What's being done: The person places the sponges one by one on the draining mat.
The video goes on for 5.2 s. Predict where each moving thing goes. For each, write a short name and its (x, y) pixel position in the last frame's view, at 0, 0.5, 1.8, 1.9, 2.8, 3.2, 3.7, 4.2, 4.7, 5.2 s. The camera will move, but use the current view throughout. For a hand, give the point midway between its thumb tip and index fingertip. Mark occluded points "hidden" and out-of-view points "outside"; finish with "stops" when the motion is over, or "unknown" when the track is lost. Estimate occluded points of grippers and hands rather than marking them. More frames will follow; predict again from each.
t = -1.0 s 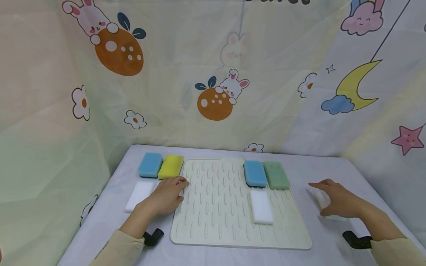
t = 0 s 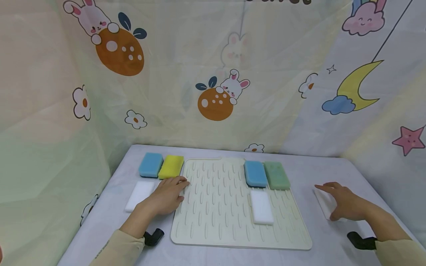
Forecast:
white rectangular sponge: (330, 204) (330, 204) (329, 204) (328, 203) (320, 201) (315, 200) (309, 202) (303, 202) (296, 204) (290, 206)
right hand: (326, 204) (325, 204) (325, 203) (325, 203) (315, 201) (310, 201) (302, 202) (296, 203) (290, 206) (283, 208)

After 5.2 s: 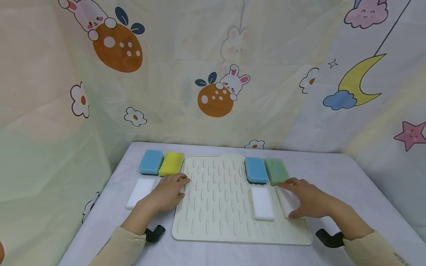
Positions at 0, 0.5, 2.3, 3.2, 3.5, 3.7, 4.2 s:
right hand: (284, 203) (280, 204) (279, 196) (291, 185) (294, 187) (296, 188) (295, 193)

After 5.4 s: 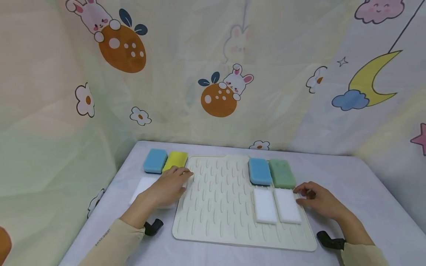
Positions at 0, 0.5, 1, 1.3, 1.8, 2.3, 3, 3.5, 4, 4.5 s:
yellow scouring sponge: (176, 163) (176, 163) (176, 164) (176, 164) (176, 165) (176, 165) (184, 160) (194, 161) (201, 162) (211, 165)
left hand: (190, 183) (183, 169) (182, 165) (184, 164) (185, 165) (185, 165) (193, 161) (203, 162) (211, 163) (221, 165)

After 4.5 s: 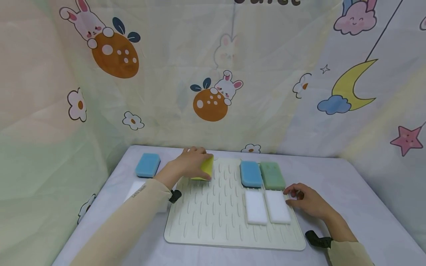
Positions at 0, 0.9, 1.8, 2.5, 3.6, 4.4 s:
yellow scouring sponge: (203, 168) (216, 171) stops
left hand: (213, 168) (227, 172) (228, 173) (221, 172) (177, 170) (159, 166)

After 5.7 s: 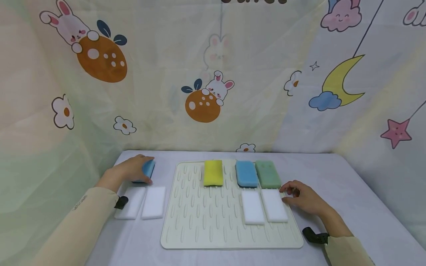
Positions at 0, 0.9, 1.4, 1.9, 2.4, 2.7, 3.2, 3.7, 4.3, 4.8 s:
blue scouring sponge: (143, 171) (146, 169) (152, 168) (161, 168) (169, 170) (173, 171) (180, 172) (185, 172) stops
left hand: (153, 171) (156, 169) (163, 168) (171, 168) (180, 169) (184, 170) (192, 171) (196, 172) stops

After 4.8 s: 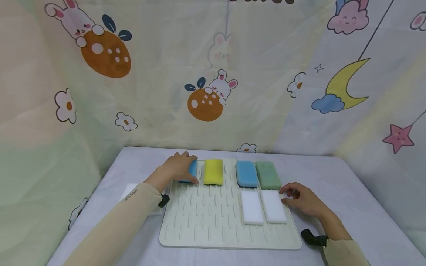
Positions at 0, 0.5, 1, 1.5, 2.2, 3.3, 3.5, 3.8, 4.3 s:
left hand: (199, 171) (199, 170) (191, 170) (181, 177) (168, 193) (162, 202) stops

